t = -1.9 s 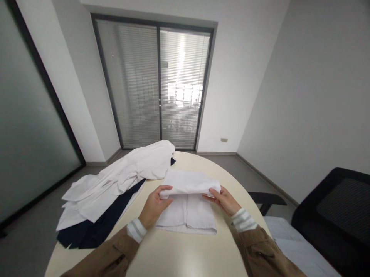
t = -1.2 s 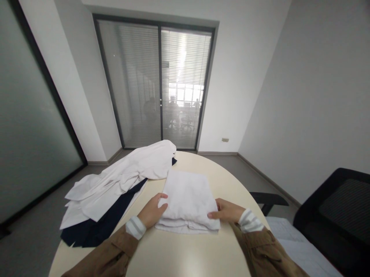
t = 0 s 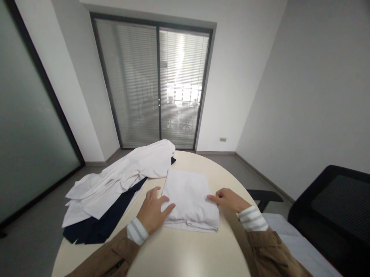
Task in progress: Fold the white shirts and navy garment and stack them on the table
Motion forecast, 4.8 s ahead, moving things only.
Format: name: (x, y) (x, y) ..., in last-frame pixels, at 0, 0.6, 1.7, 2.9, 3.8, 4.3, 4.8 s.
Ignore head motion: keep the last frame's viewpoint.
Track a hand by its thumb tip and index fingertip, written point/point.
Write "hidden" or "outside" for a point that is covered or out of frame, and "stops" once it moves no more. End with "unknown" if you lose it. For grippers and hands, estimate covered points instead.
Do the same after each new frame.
white shirt: (188, 200) (189, 202) (190, 210) (184, 209) (185, 201) (185, 195) (186, 198)
left hand: (172, 205)/(171, 200) (178, 217)/(183, 200) (185, 200)/(184, 191) (166, 190)/(166, 180) (170, 183)/(166, 175) (168, 187)/(166, 178) (167, 182)/(166, 179)
right hand: (207, 196)/(216, 204) (187, 198)/(187, 189) (186, 189)/(187, 178) (198, 182)/(198, 176) (198, 179)/(196, 177) (199, 187)/(197, 176) (201, 187)/(201, 185)

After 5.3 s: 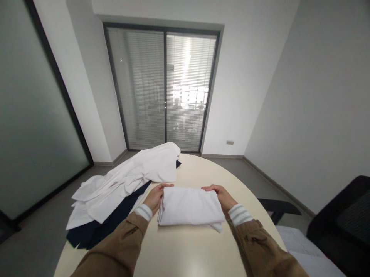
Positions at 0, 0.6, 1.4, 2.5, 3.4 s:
white shirt: (190, 207) (194, 208) (187, 208) (209, 181) (229, 175)
left hand: (170, 190)/(170, 187) (182, 216)/(193, 207) (183, 212)/(183, 196) (179, 208)/(177, 194) (157, 186)/(158, 179)
right hand: (206, 195)/(205, 192) (204, 198)/(202, 192) (183, 211)/(183, 194) (204, 185)/(208, 177) (201, 181)/(201, 174)

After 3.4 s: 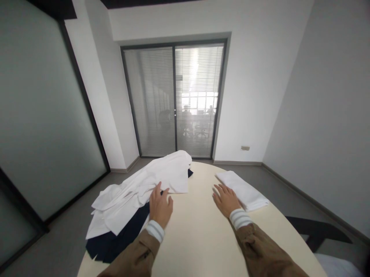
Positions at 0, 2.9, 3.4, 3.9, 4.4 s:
white shirt: (146, 185) (189, 217) (187, 227) (186, 226) (182, 212)
left hand: (169, 198)/(170, 191) (162, 180)/(163, 177) (168, 200)/(166, 188) (167, 188)/(167, 188) (152, 177)/(143, 171)
right hand: (216, 194)/(215, 186) (233, 181)/(228, 180) (222, 196)/(223, 193) (226, 197)/(221, 196) (216, 181)/(219, 166)

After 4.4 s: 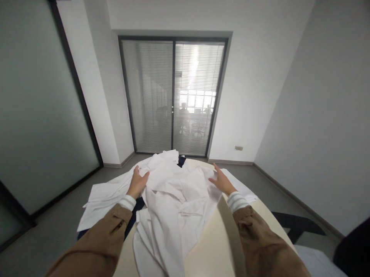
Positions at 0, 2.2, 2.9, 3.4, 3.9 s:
left hand: (148, 171)/(139, 166) (173, 201)/(175, 202) (176, 209)/(175, 216) (178, 214)/(175, 223) (184, 225)/(183, 236)
right hand: (209, 177)/(213, 163) (206, 206)/(202, 196) (211, 215)/(203, 194) (238, 162)/(229, 162) (235, 193)/(227, 191)

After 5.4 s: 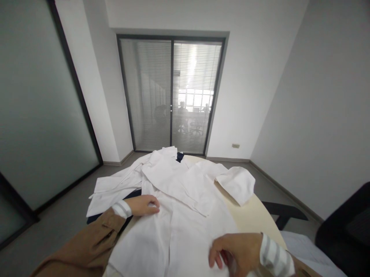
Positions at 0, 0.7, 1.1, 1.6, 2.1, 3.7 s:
white shirt: (179, 215) (179, 215) (179, 216) (179, 215) (178, 208) (168, 199)
left hand: (158, 211)/(159, 209) (145, 194)/(141, 188) (134, 190)/(135, 185) (140, 178)/(139, 172) (150, 170)/(149, 169) (140, 174)/(141, 172)
right hand: outside/(211, 267) (198, 221)/(195, 201) (205, 221)/(201, 203) (206, 209)/(203, 207) (194, 204)/(197, 206) (166, 158)/(167, 152)

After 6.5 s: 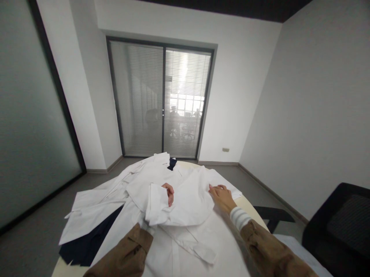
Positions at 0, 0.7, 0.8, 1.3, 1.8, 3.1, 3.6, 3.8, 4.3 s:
white shirt: (182, 219) (184, 219) (184, 219) (184, 217) (173, 209) (178, 213) (181, 220) (181, 223) (180, 225)
left hand: (154, 182)/(172, 193) (171, 219)/(177, 209) (171, 218)/(178, 210) (173, 221)/(181, 209) (173, 218)/(179, 205) (169, 214)/(174, 207) (153, 237)/(160, 213) (144, 238)/(154, 219) (139, 225)/(144, 222)
right hand: (211, 188)/(209, 192) (220, 186)/(219, 187) (222, 188)/(221, 188) (215, 177)/(215, 176) (176, 180)/(184, 176) (209, 172)/(212, 170) (213, 177)/(217, 175) (216, 184)/(219, 185) (220, 184)/(223, 190)

